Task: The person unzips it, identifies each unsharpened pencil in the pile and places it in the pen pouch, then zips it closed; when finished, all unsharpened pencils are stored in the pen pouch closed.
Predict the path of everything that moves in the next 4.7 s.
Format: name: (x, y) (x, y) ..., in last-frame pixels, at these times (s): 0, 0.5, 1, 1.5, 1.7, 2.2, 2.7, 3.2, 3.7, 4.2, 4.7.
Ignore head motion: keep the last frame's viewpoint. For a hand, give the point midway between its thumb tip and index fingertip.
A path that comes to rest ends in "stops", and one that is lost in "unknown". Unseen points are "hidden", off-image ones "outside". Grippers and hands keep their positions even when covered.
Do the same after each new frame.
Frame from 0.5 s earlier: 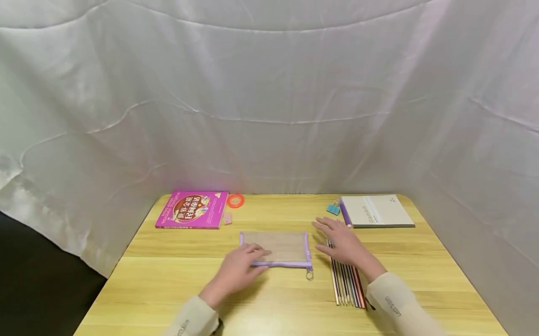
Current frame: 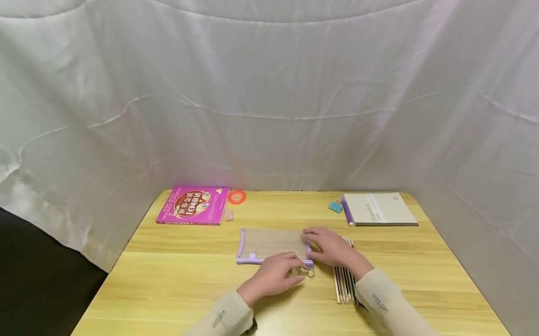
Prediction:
left hand: (308, 274) (312, 280) (311, 277) (312, 274) (312, 275) (307, 272) (302, 271) (294, 271) (275, 271) (268, 272) (239, 268)

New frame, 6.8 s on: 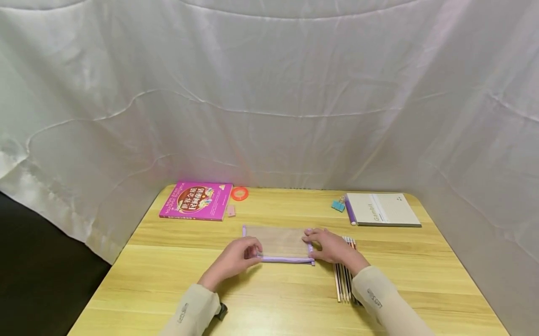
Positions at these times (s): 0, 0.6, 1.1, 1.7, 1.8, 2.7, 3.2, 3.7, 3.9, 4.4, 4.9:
red striped pencil: hidden hidden (361, 274) (361, 274) (361, 274) (361, 274) (364, 274) (364, 274) (364, 273) (366, 274) (360, 258)
left hand: (262, 257) (270, 257) (270, 257) (272, 250) (275, 250) (287, 250) stops
right hand: (307, 247) (312, 239) (348, 230) (361, 250) (360, 251) (359, 255) (358, 255) (358, 254) (360, 254) (361, 255) (360, 239)

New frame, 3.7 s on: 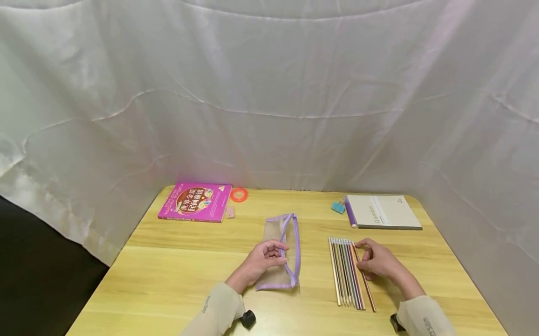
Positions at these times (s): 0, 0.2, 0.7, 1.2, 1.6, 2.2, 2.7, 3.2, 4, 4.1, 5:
red striped pencil: (365, 276) (365, 276) (367, 276) (361, 260) (343, 248) (316, 246) (300, 240) (292, 249) (289, 253) (288, 253) hidden
right hand: (358, 256) (360, 257) (362, 258) (361, 241) (347, 230) (322, 229) (306, 228) (296, 234) (296, 234) (303, 233) (358, 251)

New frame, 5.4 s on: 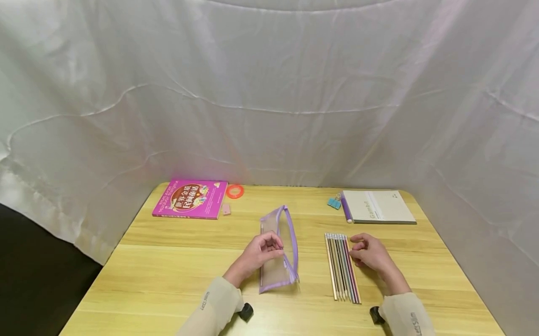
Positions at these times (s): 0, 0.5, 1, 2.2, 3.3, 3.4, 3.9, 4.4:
yellow pencil: (354, 268) (355, 266) (355, 267) (363, 263) (325, 248) (321, 244) (305, 238) (296, 243)
right hand: (353, 247) (353, 246) (352, 247) (364, 242) (331, 222) (328, 219) (312, 214) (299, 222)

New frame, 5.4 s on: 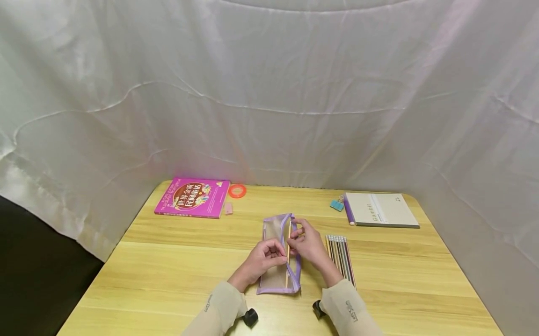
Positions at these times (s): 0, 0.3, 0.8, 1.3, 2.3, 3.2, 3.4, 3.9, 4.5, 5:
pink-purple striped pencil: (352, 272) (352, 272) (352, 272) (352, 272) (354, 273) (355, 272) (355, 271) (347, 259) (314, 246) (306, 247)
right hand: (291, 231) (293, 231) (336, 228) (356, 246) (353, 250) (354, 250) (356, 248) (352, 233) (323, 222) (313, 226)

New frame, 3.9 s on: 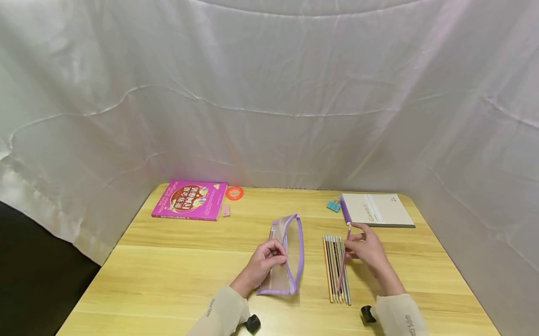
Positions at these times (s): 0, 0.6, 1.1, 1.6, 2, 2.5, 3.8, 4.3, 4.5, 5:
pink-purple striped pencil: (344, 259) (312, 246) (303, 247) (295, 256) (292, 256) (290, 258) hidden hidden hidden (280, 264)
right hand: (349, 233) (320, 223) (310, 227) (300, 233) (297, 235) (295, 239) (345, 248) stops

